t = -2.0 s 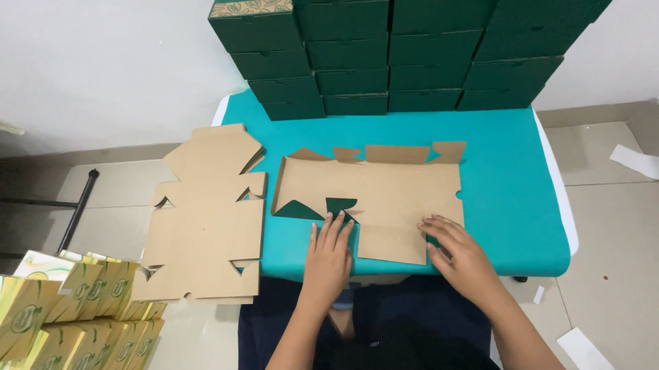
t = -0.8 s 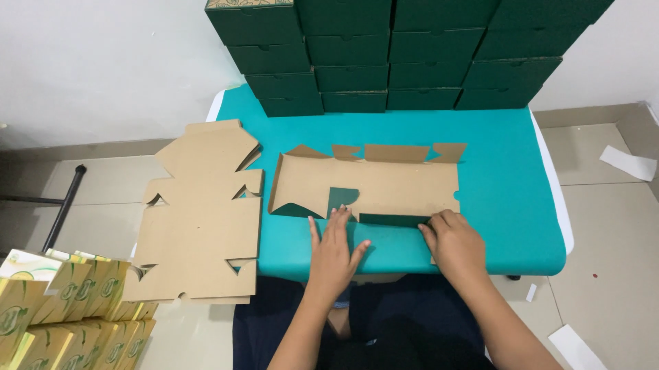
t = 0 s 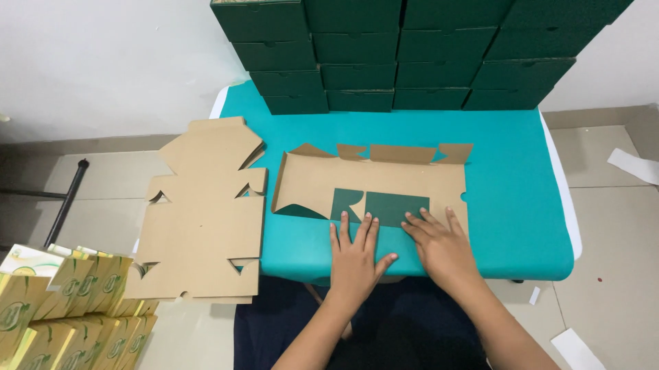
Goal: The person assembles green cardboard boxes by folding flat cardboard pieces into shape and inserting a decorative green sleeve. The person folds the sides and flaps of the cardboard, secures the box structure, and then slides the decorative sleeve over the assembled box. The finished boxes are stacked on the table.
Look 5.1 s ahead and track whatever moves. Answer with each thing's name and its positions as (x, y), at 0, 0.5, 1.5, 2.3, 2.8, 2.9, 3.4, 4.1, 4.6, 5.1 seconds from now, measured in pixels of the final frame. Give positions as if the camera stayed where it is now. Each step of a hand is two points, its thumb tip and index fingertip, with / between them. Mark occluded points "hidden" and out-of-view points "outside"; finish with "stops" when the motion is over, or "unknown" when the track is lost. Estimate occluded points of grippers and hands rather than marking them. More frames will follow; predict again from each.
left hand: (399, 255)/(376, 221) (432, 264)/(435, 237) (460, 269)/(441, 227) (404, 210)/(408, 205) (406, 206)/(409, 198) (406, 203)/(412, 195) (342, 217)/(335, 198) (358, 215)/(357, 213) (360, 218)/(359, 220) (380, 213)/(381, 216)
right hand: (417, 238)/(403, 227) (435, 275)/(432, 228) (448, 222)/(474, 191) (436, 217)/(432, 202) (421, 215)/(419, 202) (418, 213)/(416, 203) (403, 214)/(405, 208) (400, 217)/(401, 202) stops

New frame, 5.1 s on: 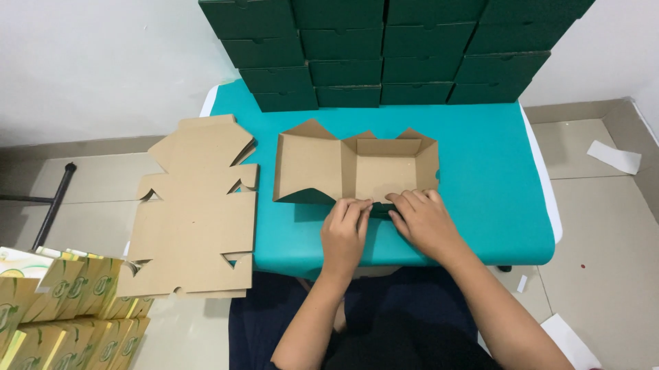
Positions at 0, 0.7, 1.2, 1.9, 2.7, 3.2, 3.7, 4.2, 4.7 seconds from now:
green cardboard box with leaf-patterned lid: (360, 170) (365, 167) (364, 166) (352, 160) (392, 168) stops
left hand: (370, 204)/(370, 208) (377, 203)/(378, 204) (383, 211)/(383, 208) (389, 240)/(364, 197) (355, 215)/(352, 216) (356, 217)/(354, 213) (354, 226)/(353, 210) (345, 218)/(343, 198) (365, 231)/(364, 199)
right hand: (390, 213)/(389, 199) (393, 217)/(392, 208) (412, 199)/(411, 174) (391, 237)/(373, 237) (393, 205)/(389, 198) (377, 210)/(379, 212) (366, 219)/(375, 218) stops

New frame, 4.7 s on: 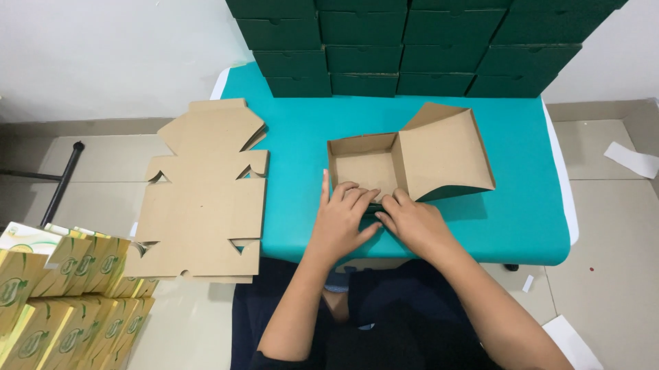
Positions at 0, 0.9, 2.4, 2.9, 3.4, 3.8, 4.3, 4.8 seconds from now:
green cardboard box with leaf-patterned lid: (404, 160) (390, 165) (393, 189) stops
left hand: (377, 224)/(378, 192) (339, 192)/(339, 177) (343, 188)/(343, 156) (339, 192)/(344, 160) (340, 198)/(344, 162) (360, 201)/(336, 185) (431, 248)/(433, 215) (431, 243)/(429, 213)
right hand: (378, 215)/(389, 214) (436, 180)/(426, 181) (443, 178)/(436, 146) (442, 183)/(436, 151) (443, 188)/(432, 153) (440, 190)/(433, 159) (437, 191)/(430, 161) (435, 193)/(430, 163)

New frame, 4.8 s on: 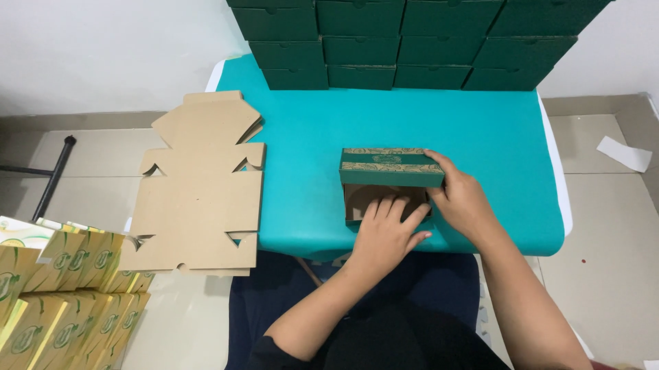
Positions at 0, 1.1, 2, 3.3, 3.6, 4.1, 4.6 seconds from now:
left hand: (427, 234)/(425, 204) (344, 192)/(333, 155) (334, 187)/(342, 156) (356, 221)/(356, 208) (355, 218)/(355, 214) (355, 219)/(355, 211) (360, 233)/(340, 206)
right hand: (431, 185)/(425, 154) (431, 197)/(427, 165) (432, 195)/(428, 166) (438, 207)/(429, 197) (438, 208)/(430, 200) (438, 211)/(431, 198) (448, 217)/(445, 201)

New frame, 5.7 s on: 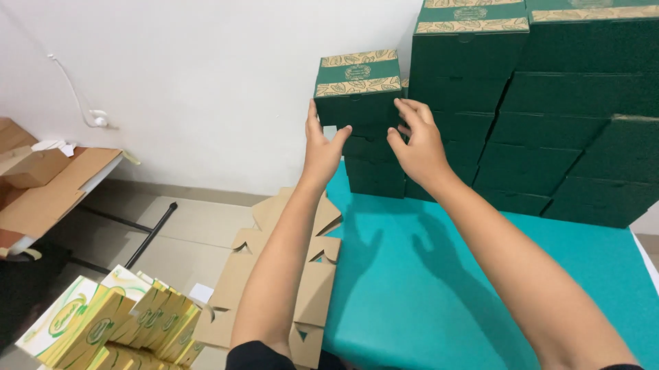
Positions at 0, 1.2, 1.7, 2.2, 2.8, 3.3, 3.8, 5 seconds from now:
green cardboard box with leaf-patterned lid: (358, 87) (374, 103) (374, 103) (374, 103) hidden hidden hidden hidden
flat die-cut cardboard box blank, brown and green: (280, 272) (277, 278) (277, 267) (354, 283) (481, 293) stops
left hand: (348, 126)/(311, 99) (202, 331)/(196, 322) (193, 321)/(167, 313) (292, 350)/(307, 338) (414, 336)/(402, 335) outside/(489, 367) outside/(440, 350) outside
right hand: (391, 130)/(395, 101) (321, 361)/(309, 349) (300, 296)/(295, 291) (464, 316)/(449, 313) outside/(585, 352) (565, 357)/(564, 340) outside outside/(506, 355)

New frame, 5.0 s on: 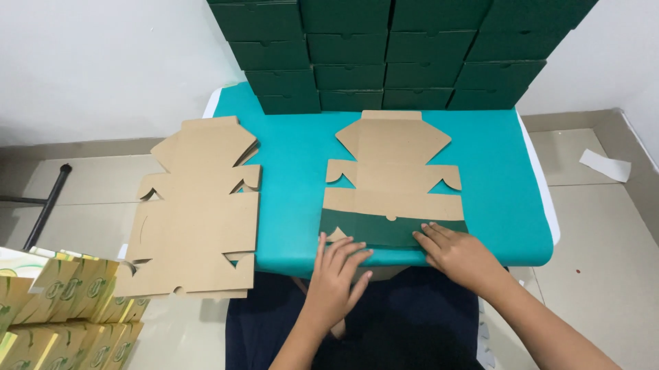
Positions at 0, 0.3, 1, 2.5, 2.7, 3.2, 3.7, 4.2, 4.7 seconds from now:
flat die-cut cardboard box blank, brown and green: (393, 185) (388, 195) (392, 193) (402, 198) (401, 193) (403, 183) (401, 183) (403, 182) (486, 134)
left hand: (372, 271)/(372, 254) (401, 298)/(406, 291) (407, 274)/(393, 225) (382, 253)/(372, 226) (405, 259)/(393, 218) (412, 260)/(391, 217) (394, 275)/(374, 221) (382, 268)/(372, 231) (356, 241)/(362, 228)
right hand: (426, 257)/(417, 234) (444, 243)/(441, 234) (418, 197)/(416, 177) (437, 227)/(435, 219) (438, 211)/(435, 196) (406, 233)/(393, 221) (448, 237)/(440, 224) (456, 161)/(456, 158) (479, 210)/(487, 216)

